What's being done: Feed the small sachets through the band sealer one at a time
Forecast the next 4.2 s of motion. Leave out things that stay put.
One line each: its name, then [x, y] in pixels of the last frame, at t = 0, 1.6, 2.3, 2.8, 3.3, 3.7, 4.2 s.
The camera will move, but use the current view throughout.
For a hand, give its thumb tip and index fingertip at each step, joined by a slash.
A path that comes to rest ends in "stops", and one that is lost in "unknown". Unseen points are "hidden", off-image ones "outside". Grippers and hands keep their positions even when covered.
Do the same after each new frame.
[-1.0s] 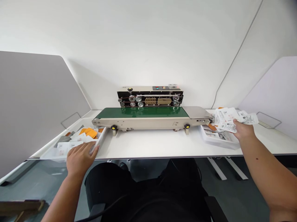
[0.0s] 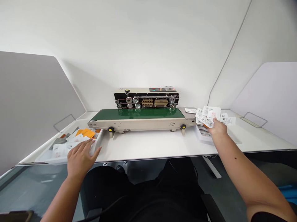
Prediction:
bunch of orange and white sachets: hidden hidden [219, 121] [221, 117] [159, 145] [159, 145] [163, 144]
left hand: [99, 147]/[95, 140] [146, 150]/[147, 139] [146, 151]/[146, 139] stops

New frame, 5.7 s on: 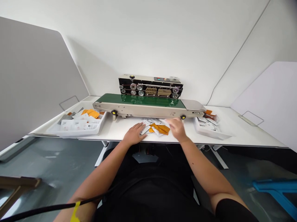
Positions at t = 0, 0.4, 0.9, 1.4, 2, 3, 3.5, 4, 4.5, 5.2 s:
white printed sachet: [166, 123] [147, 134] [148, 135] [145, 137] [184, 97] [167, 96] [145, 96] stops
left hand: [146, 135]/[145, 125] [143, 135]/[144, 125] [142, 134]/[142, 130] [141, 134]/[141, 131] [145, 145]/[148, 132] [143, 142]/[146, 132] [143, 134]/[142, 125] [141, 131]/[143, 127] [138, 128]/[141, 123] [138, 125]/[142, 120]
right hand: [171, 123]/[166, 121] [148, 130]/[145, 127] [148, 132]/[145, 129] [146, 136]/[144, 132] [186, 99]/[186, 97] [171, 97]/[172, 95] [161, 107]/[159, 103] [146, 133]/[143, 126] [145, 129]/[141, 122] [146, 127]/[142, 119]

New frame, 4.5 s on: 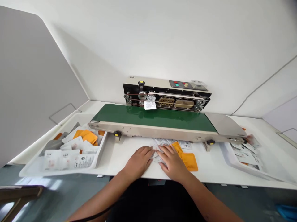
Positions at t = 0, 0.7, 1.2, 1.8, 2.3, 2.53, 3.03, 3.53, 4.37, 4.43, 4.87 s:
white printed sachet: hidden hidden [168, 145] [166, 166] [165, 168] [167, 173] [170, 173] [236, 116] [202, 122] stops
left hand: [151, 159]/[156, 151] [152, 155]/[158, 146] [155, 156]/[161, 147] [155, 163]/[156, 160] [152, 162]/[154, 153] [156, 164]/[157, 154] [155, 167]/[156, 156] [154, 165]/[156, 155] [159, 171]/[161, 155] [158, 170]/[160, 155] [157, 164]/[158, 159]
right hand: [161, 162]/[156, 150] [163, 160]/[158, 147] [165, 161]/[160, 148] [165, 165]/[162, 154] [170, 160]/[165, 158] [170, 161]/[165, 155] [172, 161]/[169, 157] [229, 117]/[228, 114] [187, 142]/[183, 134] [171, 159]/[166, 149] [158, 167]/[154, 157]

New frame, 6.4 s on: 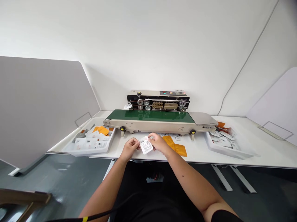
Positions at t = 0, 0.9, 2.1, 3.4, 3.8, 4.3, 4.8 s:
white printed sachet: [146, 146] hidden [134, 107] [134, 107] [134, 107] [134, 107] hidden
white printed sachet: hidden hidden [151, 147] [153, 147] [148, 143] [153, 132] [156, 124]
left hand: [139, 141]/[137, 143] [138, 141]/[138, 143] [150, 151]/[150, 141] [145, 147]/[148, 144] [140, 146]/[142, 141] [142, 147]/[142, 142] [144, 148]/[145, 142]

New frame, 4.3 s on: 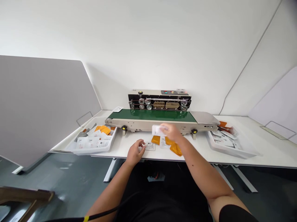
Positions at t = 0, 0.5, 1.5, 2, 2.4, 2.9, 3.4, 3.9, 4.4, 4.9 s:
white printed sachet: [158, 130] [161, 122] [165, 108] [165, 108] [165, 108] [165, 108] [165, 108] [165, 108] hidden hidden
white printed sachet: [150, 146] [150, 146] [151, 151] [151, 146] [153, 147] [178, 113] [185, 108] [167, 108] stops
orange sachet: [156, 140] [156, 140] [156, 140] [156, 140] [156, 140] [156, 140] [156, 140] [156, 140] [153, 143] [153, 156]
left hand: [144, 146]/[144, 141] [146, 147]/[146, 141] [151, 155]/[154, 146] [146, 147]/[148, 146] [146, 148]/[148, 148] [144, 147]/[143, 142] [144, 149]/[144, 142] [144, 148]/[145, 143] [146, 149]/[148, 146] [153, 164]/[157, 149]

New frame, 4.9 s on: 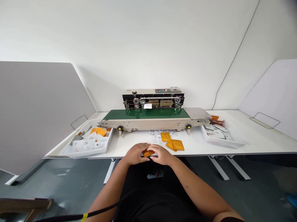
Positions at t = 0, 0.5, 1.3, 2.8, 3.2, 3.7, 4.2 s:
orange sachet: [148, 153] [146, 146] [151, 156] [181, 106] [171, 106] [154, 106] [154, 106]
white printed sachet: hidden hidden hidden [156, 140] [156, 140] [155, 140] [148, 148]
left hand: [150, 160]/[152, 146] [144, 147]/[147, 144] [146, 154]/[146, 151] [141, 148]/[141, 146] [141, 148]/[142, 146] [143, 149]/[143, 148] [148, 154]/[149, 142]
right hand: [152, 158]/[146, 151] [149, 149]/[148, 147] [151, 148]/[150, 150] [185, 107]/[186, 106] [175, 106]/[176, 105] [154, 141]/[150, 134] [150, 153]/[147, 142]

